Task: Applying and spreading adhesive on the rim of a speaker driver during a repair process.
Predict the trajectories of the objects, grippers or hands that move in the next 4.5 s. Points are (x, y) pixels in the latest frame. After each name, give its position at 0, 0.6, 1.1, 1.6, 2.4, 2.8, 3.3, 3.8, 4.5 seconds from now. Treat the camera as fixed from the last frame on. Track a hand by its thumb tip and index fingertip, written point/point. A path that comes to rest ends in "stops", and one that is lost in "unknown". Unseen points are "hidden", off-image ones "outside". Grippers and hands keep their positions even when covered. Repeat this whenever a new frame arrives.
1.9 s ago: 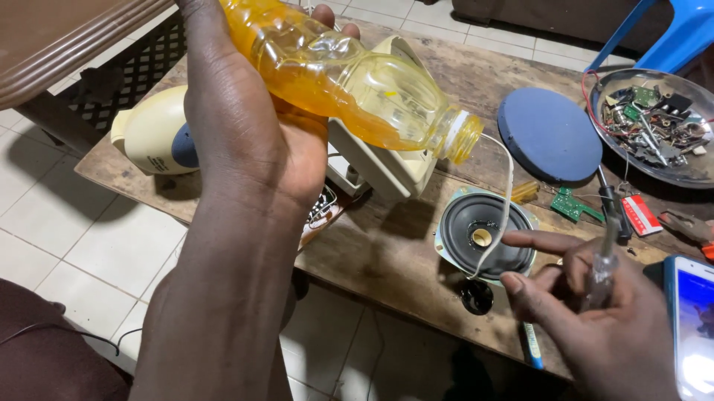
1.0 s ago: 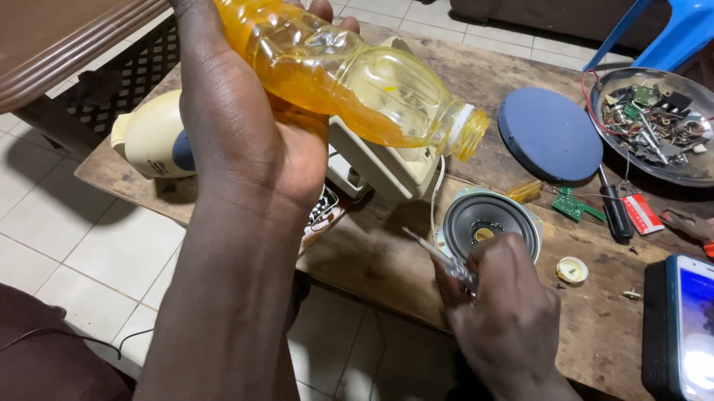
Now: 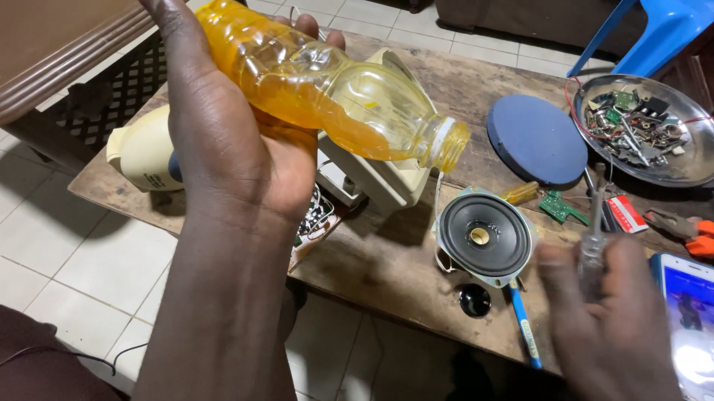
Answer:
plastic bottle of orange adhesive: (329, 89) (396, 130) (396, 129) (397, 130) (398, 132) (399, 131) (402, 133) (401, 132) (429, 149)
clear-handled tester screwdriver: (592, 243) (570, 284) (570, 297) (554, 298) (578, 283) (578, 281) (570, 257) (584, 258) (623, 277)
left hand: (155, 9)/(241, 6) (280, 28)/(338, 47) (276, 31)/(342, 54) (284, 30)/(343, 57) (291, 34)/(340, 51) (295, 32)/(350, 56) (303, 29)/(353, 53) (303, 31)/(351, 53) (337, 43)/(361, 62)
right hand: (543, 249)/(565, 277) (547, 276)/(561, 266) (545, 281)/(555, 279) (534, 289)/(542, 281) (555, 268)/(564, 269) (557, 268)/(564, 269) (559, 255)/(564, 242) (565, 250)/(571, 245) (680, 294)/(656, 268)

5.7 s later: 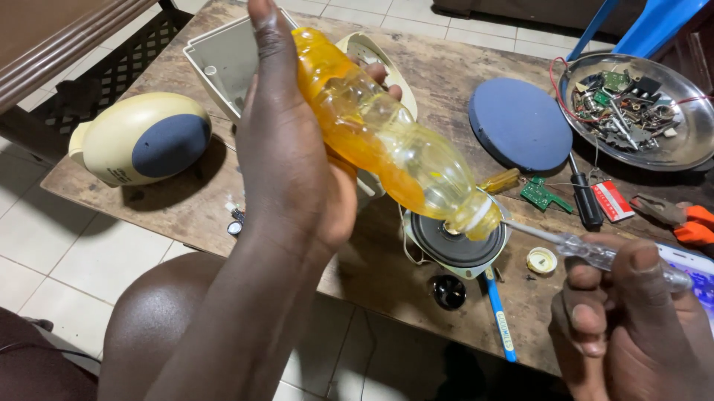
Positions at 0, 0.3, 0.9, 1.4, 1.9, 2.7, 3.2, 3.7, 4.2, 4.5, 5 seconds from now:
plastic bottle of orange adhesive: (385, 137) (361, 122) (355, 118) (355, 119) (357, 119) (356, 119) (354, 120) (355, 120) (348, 115) (342, 108) (340, 113)
clear-handled tester screwdriver: (591, 253) (604, 244) (565, 262) (557, 269) (548, 271) (535, 279) (511, 289) (518, 287) (538, 261) (562, 261) (569, 260)
white speaker wire: (403, 232) (403, 232) (403, 232) (403, 232) (403, 232) (403, 232) (403, 232) (403, 232) (403, 232) (403, 232) (433, 227)
left hand: (254, 11)/(312, 28) (208, 11)/(278, 21) (193, 15)/(271, 20) (204, 15)/(274, 21) (215, 18)/(270, 25) (219, 16)/(271, 21) (222, 17)/(276, 24) (215, 17)/(271, 23) (195, 8)/(265, 11) (171, 3)/(253, 10) (153, 2)/(252, 9)
right hand: (639, 244)/(593, 244) (653, 238)/(611, 245) (548, 245)/(553, 245) (539, 256)/(542, 254) (532, 257)/(535, 258) (512, 267)/(517, 262) (492, 274)/(496, 274) (497, 273)/(504, 271) (532, 250)/(550, 257) (520, 261)/(529, 273) (506, 272)/(529, 275)

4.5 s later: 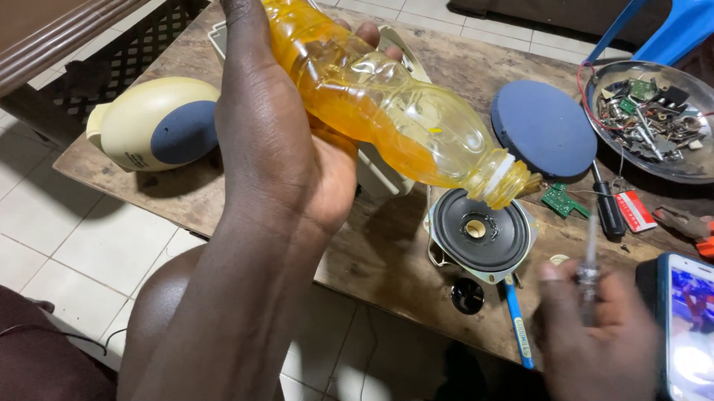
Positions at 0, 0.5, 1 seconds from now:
clear-handled tester screwdriver: (588, 271) (592, 270) (603, 287)
round black speaker driver: (480, 231) (492, 233) (513, 231)
white speaker wire: (428, 223) (458, 230) (512, 227)
right hand: (544, 268)/(552, 281) (526, 279)/(550, 283) (528, 267)/(572, 297)

